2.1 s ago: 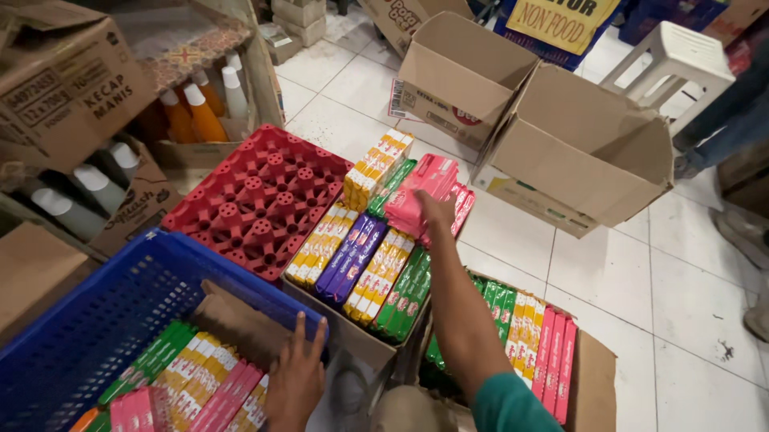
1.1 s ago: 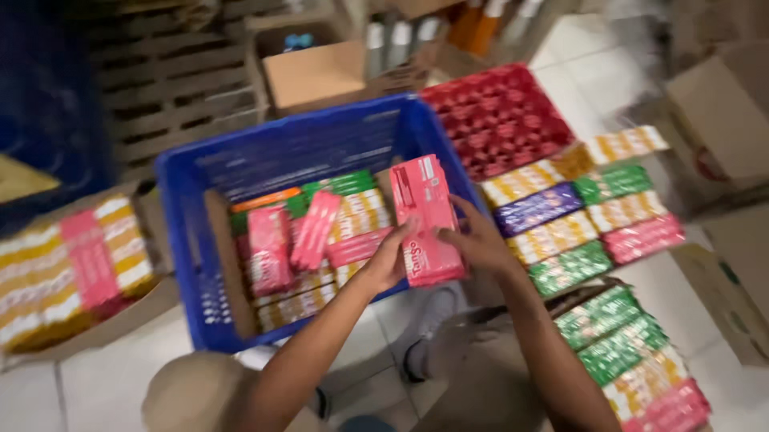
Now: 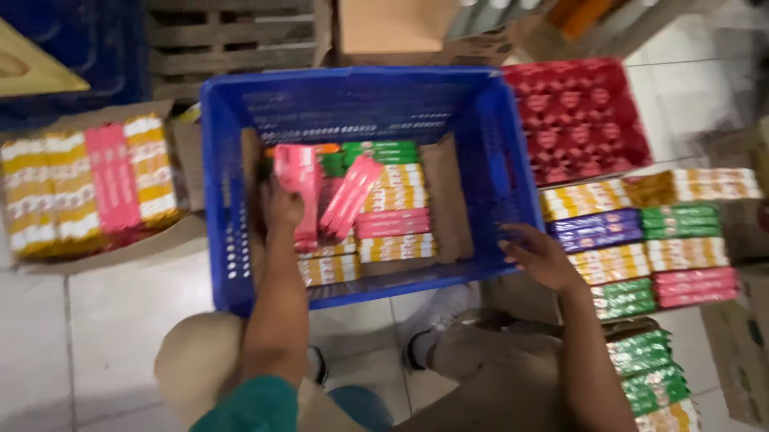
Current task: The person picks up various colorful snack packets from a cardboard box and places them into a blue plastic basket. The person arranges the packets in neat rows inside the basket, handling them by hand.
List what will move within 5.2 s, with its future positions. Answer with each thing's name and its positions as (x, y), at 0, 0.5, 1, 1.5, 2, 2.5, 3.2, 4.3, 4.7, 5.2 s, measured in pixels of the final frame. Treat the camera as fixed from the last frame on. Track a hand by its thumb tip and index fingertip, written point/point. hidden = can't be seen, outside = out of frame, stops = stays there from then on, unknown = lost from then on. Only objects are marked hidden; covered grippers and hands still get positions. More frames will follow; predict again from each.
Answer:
yellow-white wafer packet bundle: (697, 186) (697, 186) (697, 186) (704, 183) (694, 205) (658, 232) (366, 188) (326, 190) stops
left hand: (296, 193)/(278, 176) (514, 275)/(519, 246) (524, 295)/(554, 258) (515, 295)/(545, 256) (521, 295)/(550, 255) (532, 258)/(533, 250) (378, 195)/(352, 173) (449, 271)/(464, 239) (467, 298)/(484, 263) (466, 295)/(482, 263)
right hand: (505, 246)/(503, 229) (564, 242)/(565, 228) (669, 214)/(697, 209) (721, 154)/(712, 162) (718, 204)/(760, 217) (685, 266)/(755, 230) (463, 259)/(482, 208) (554, 257)/(565, 235) (578, 322)/(590, 313) (565, 315)/(561, 308)

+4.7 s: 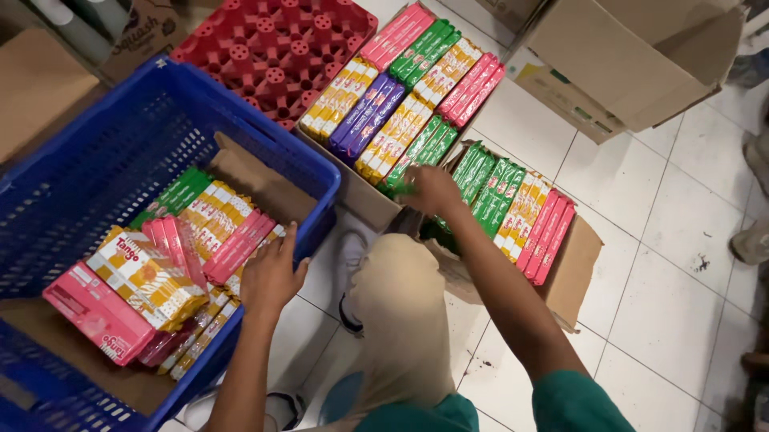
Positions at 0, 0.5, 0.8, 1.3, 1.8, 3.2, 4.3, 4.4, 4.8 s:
green wafer packet bundle: (419, 155) (419, 157) (415, 157) (418, 151) (409, 143) (216, 253) (211, 276) stops
left hand: (306, 263)/(294, 225) (303, 262)/(290, 228) (303, 263)/(287, 229) (301, 262)/(286, 232) (299, 260)/(279, 241) (237, 264)/(206, 239) (308, 250)/(292, 225) (307, 250)/(290, 229) (305, 249)/(289, 232)
right hand: (401, 200)/(405, 185) (403, 199)/(398, 195) (413, 174)/(413, 168) (406, 158)/(436, 113) (405, 154)/(459, 91) (244, 173)/(237, 143) (363, 142)/(393, 129) (368, 140)/(396, 128) (374, 145)/(410, 138)

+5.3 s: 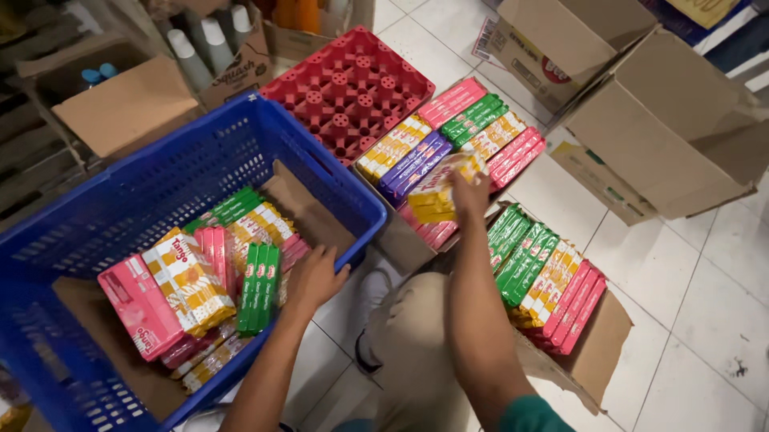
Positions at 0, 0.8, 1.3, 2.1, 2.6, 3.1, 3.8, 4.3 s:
yellow-white wafer packet bundle: (447, 187) (301, 188) (232, 218) (230, 244) stops
purple wafer packet bundle: (413, 167) (413, 167) (413, 167) (413, 167) (413, 167) (418, 166) (425, 160) (307, 172)
left hand: (347, 269)/(334, 255) (278, 201)/(305, 197) (252, 218)/(233, 218) (317, 238)/(311, 215) (360, 272)/(351, 244) (358, 269)/(346, 252) (354, 261)/(344, 249) (283, 190)/(314, 194)
right hand: (439, 173)/(471, 171) (308, 188)/(312, 156) (318, 187)/(326, 165) (398, 155)/(408, 154) (403, 169)/(424, 157) (400, 174)/(405, 159) (409, 154)/(433, 130) (319, 184)/(316, 137)

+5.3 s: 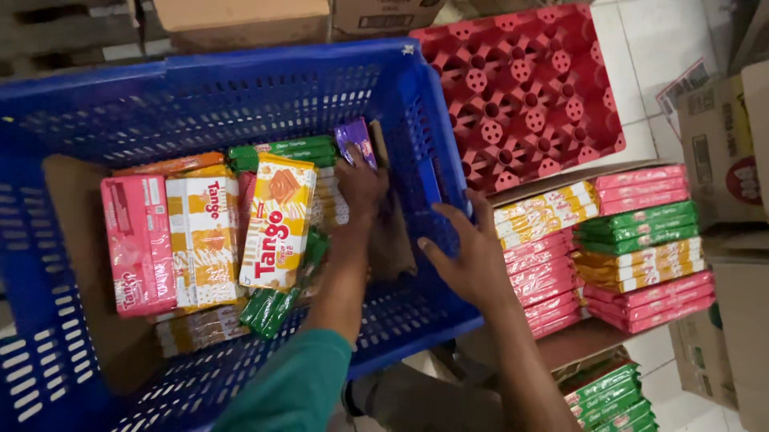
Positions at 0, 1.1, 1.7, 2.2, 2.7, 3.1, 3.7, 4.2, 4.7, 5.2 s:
yellow-white wafer packet bundle: (278, 222) (278, 222) (269, 221) (279, 216) (310, 213) (373, 227) (394, 231) (397, 248) (391, 240) (391, 239)
purple wafer packet bundle: (356, 144) (356, 174) (353, 180) stops
left hand: (379, 171)/(345, 142) (380, 177)/(369, 150) (338, 228)/(325, 176) (313, 238)/(268, 182) (327, 229)/(281, 165) (380, 249)/(347, 184) (403, 258)/(372, 220) (383, 268)/(398, 227) (373, 266)/(379, 234) (377, 271)/(384, 222)
right hand: (421, 245)/(435, 205) (410, 232)/(425, 189) (410, 237)/(428, 191) (408, 281)/(433, 224) (414, 226)/(435, 182) (408, 227)/(431, 185) (405, 228)/(431, 182) stops

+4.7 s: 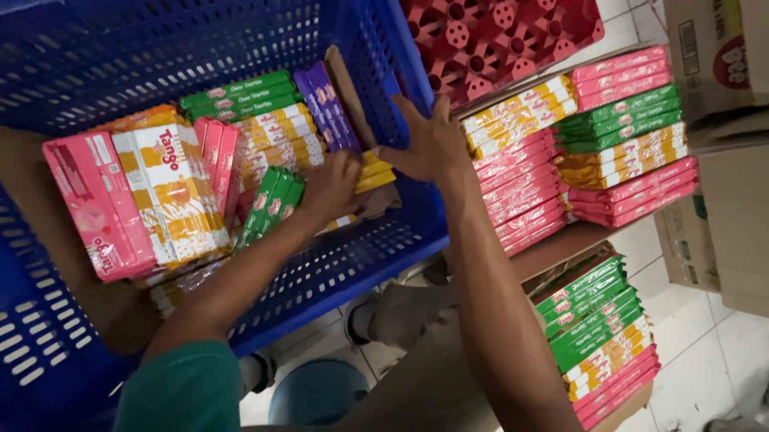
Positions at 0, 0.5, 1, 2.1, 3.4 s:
yellow-white wafer packet bundle: (171, 190) (171, 190) (171, 178) (316, 158) (379, 215)
green wafer packet bundle: (269, 209) (269, 209) (269, 209) (269, 209) (269, 231)
left hand: (357, 203)/(357, 168) (360, 205)/(359, 153) (230, 206)/(159, 168) (324, 233)/(272, 127) (291, 227)/(281, 196)
right hand: (376, 155)/(398, 97) (374, 155)/(395, 97) (381, 141)/(398, 86) (303, 160)/(337, 99) (407, 222)/(367, 199)

